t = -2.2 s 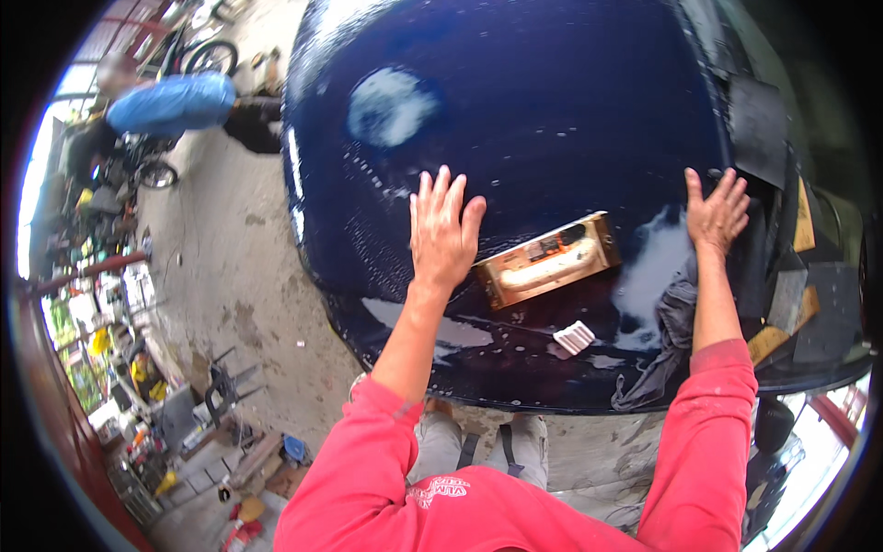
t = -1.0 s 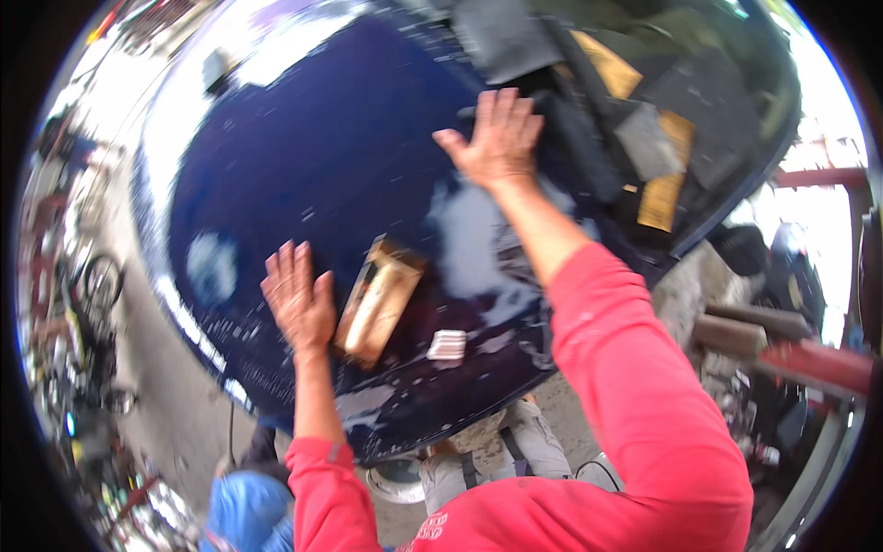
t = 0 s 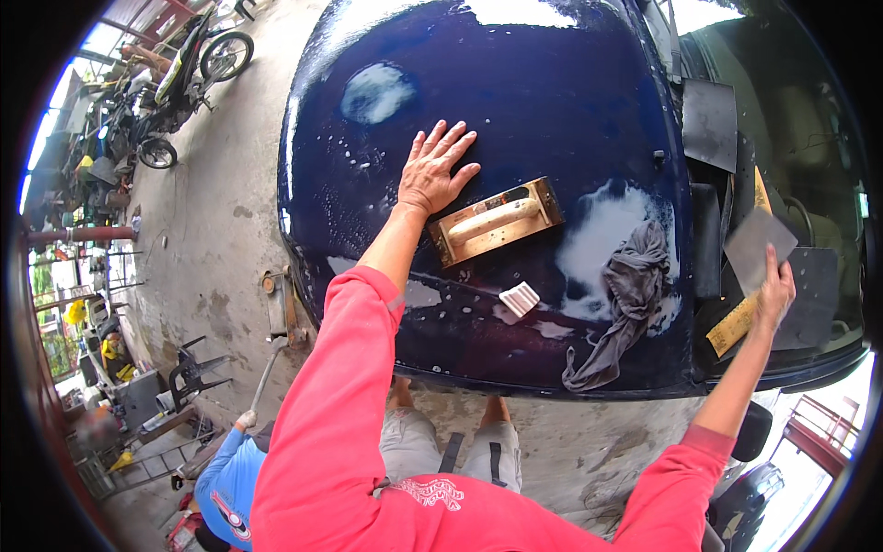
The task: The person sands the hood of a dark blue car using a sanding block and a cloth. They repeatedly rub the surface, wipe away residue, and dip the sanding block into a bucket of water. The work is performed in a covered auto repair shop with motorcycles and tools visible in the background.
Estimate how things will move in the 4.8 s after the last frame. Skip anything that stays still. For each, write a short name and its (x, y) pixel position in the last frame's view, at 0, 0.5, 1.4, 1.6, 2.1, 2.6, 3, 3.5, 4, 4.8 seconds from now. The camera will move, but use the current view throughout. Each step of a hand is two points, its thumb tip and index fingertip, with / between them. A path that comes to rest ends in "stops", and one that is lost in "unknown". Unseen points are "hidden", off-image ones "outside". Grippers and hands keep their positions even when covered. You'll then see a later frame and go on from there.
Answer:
small gray rectangular sheet: (759, 250) (446, 191) (419, 110) (414, 109) (420, 90) (416, 97) (389, 85) (385, 77) (382, 78) (408, 101)
left hand: (478, 167)/(473, 133) (450, 199)/(453, 187) (419, 111)/(417, 102) (412, 107)/(408, 101) (412, 97)/(409, 92) (410, 95)/(406, 91) (387, 79)/(384, 75) (380, 78)/(384, 77) (382, 74)/(382, 70) (404, 97)/(401, 92)
right hand: (770, 243)/(770, 245) (527, 177)/(554, 159) (638, 178)/(689, 183) (637, 179)/(688, 184) unknown

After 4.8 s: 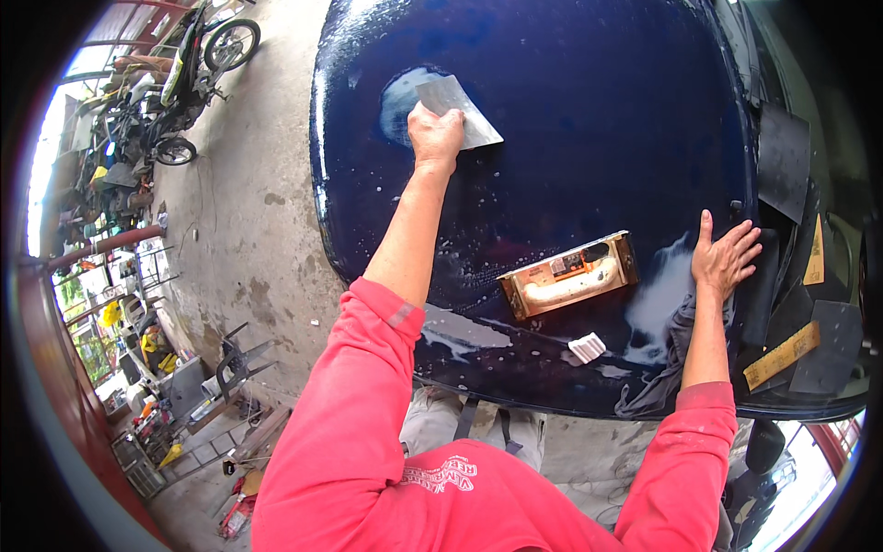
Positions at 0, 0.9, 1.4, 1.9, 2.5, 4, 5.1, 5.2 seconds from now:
small gray rectangular sheet: (459, 113) (472, 110) (476, 96) (481, 83) (479, 66) (657, 38) (714, 136) (717, 130)
left hand: (454, 107)/(448, 99) (466, 113)/(462, 102) (469, 98)/(468, 88) (474, 81)/(471, 76) (478, 65)/(472, 56) (653, 28)/(641, 21) (724, 120)/(723, 106) (721, 116)/(720, 103)

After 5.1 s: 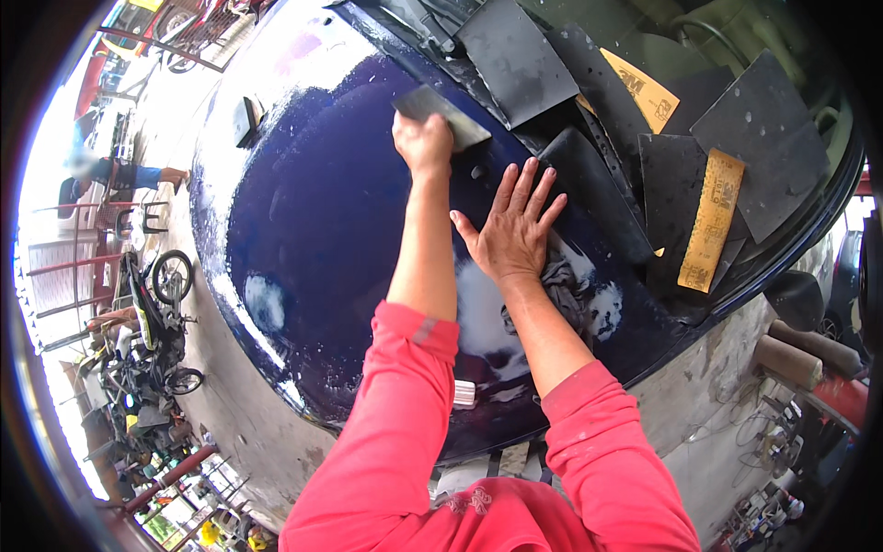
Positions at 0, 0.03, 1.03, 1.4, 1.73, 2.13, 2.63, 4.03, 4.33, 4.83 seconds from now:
small gray rectangular sheet: (441, 120) (440, 111) (411, 73) (445, 72) (395, 200) (446, 350) (553, 265) (546, 209) (547, 216) (479, 182)
left hand: (432, 99)/(427, 86) (427, 100)/(423, 87) (399, 69)/(395, 64) (438, 64)/(425, 61) (392, 193)/(379, 183) (449, 349)/(431, 339) (558, 263)/(540, 252) (544, 219)/(530, 209) (544, 214)/(530, 204) (471, 184)/(458, 180)

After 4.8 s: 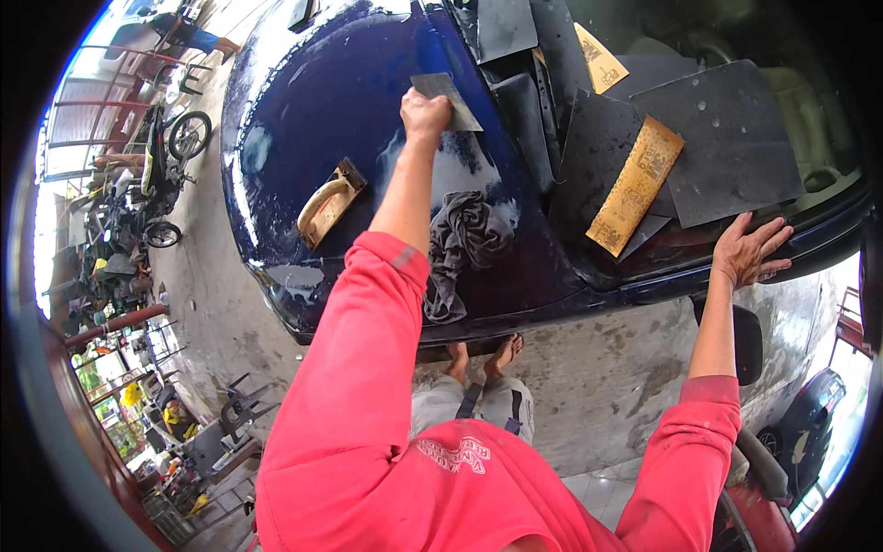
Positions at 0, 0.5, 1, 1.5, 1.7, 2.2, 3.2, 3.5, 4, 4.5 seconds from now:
small gray rectangular sheet: (446, 103) (428, 90) (437, 88) (455, 86) (461, 90) (461, 83) (444, 50) (446, 59) (449, 26) (434, 56)
left hand: (437, 101)/(431, 98) (426, 86)/(418, 83) (444, 85)/(432, 79) (450, 83)/(442, 73) (452, 85)/(444, 78) (458, 84)/(445, 75) (445, 48)/(432, 42) (445, 55)/(433, 49) (440, 26)/(431, 27) (440, 57)/(430, 51)

